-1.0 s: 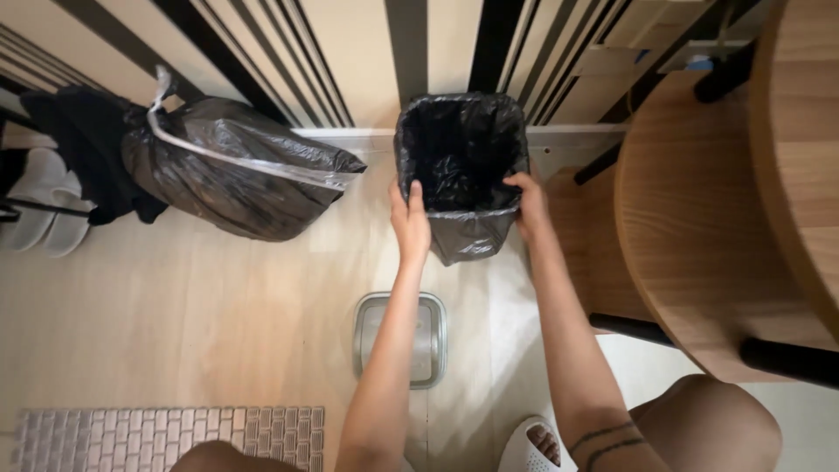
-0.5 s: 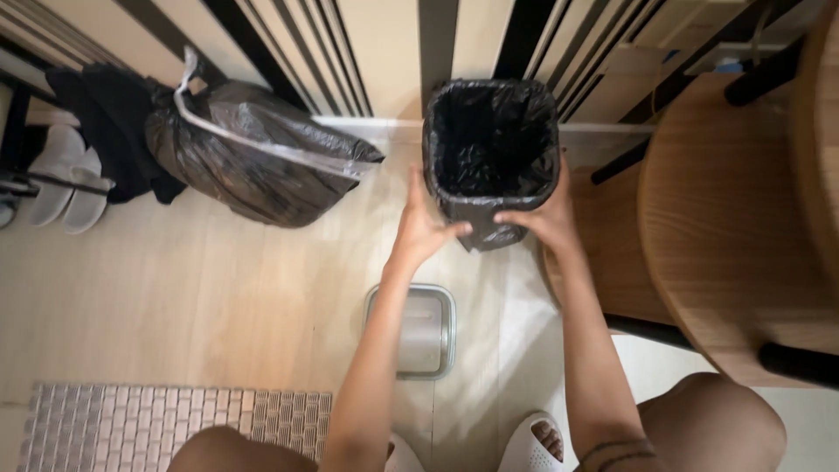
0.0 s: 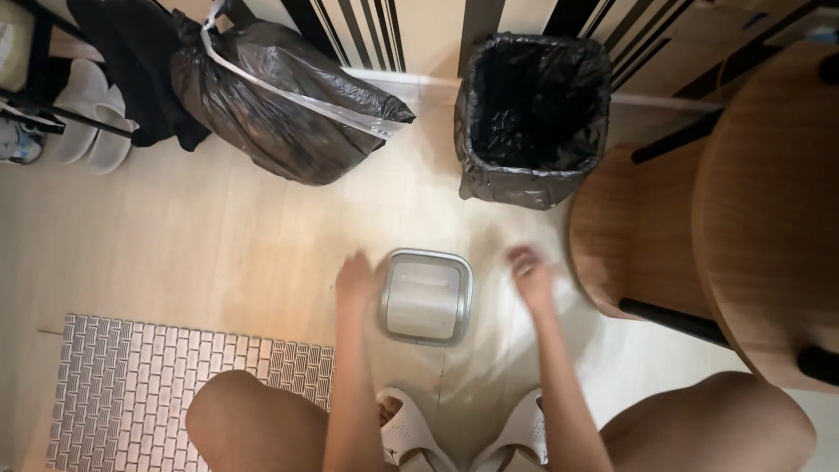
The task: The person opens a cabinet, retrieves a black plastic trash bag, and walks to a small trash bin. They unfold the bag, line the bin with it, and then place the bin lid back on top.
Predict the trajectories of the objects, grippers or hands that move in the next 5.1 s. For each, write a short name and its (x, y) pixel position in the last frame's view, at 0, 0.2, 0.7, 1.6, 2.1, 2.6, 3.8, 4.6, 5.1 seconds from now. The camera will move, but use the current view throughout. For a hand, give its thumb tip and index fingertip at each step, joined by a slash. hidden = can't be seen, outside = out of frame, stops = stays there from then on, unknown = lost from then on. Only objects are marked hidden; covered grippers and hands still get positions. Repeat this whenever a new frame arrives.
gray plastic swing bin lid: (425, 296) (421, 300) (436, 146) (535, 105) (553, 105) (561, 101) (576, 79) (560, 78) (560, 78)
left hand: (391, 267)/(366, 257) (385, 320)/(377, 307) (376, 185)/(365, 153) (459, 121)/(463, 125) (475, 115)/(477, 125) (484, 110)/(473, 83) (526, 56)/(534, 25) (357, 141)/(350, 111) (188, 15)/outside
right hand: (514, 266)/(522, 252) (446, 301)/(460, 286) (493, 163)/(518, 132) (608, 119)/(596, 115) (625, 121)/(619, 113) (658, 78)/(661, 57) (657, 26)/(650, 2) (413, 123)/(405, 82) (300, 126)/(289, 97)

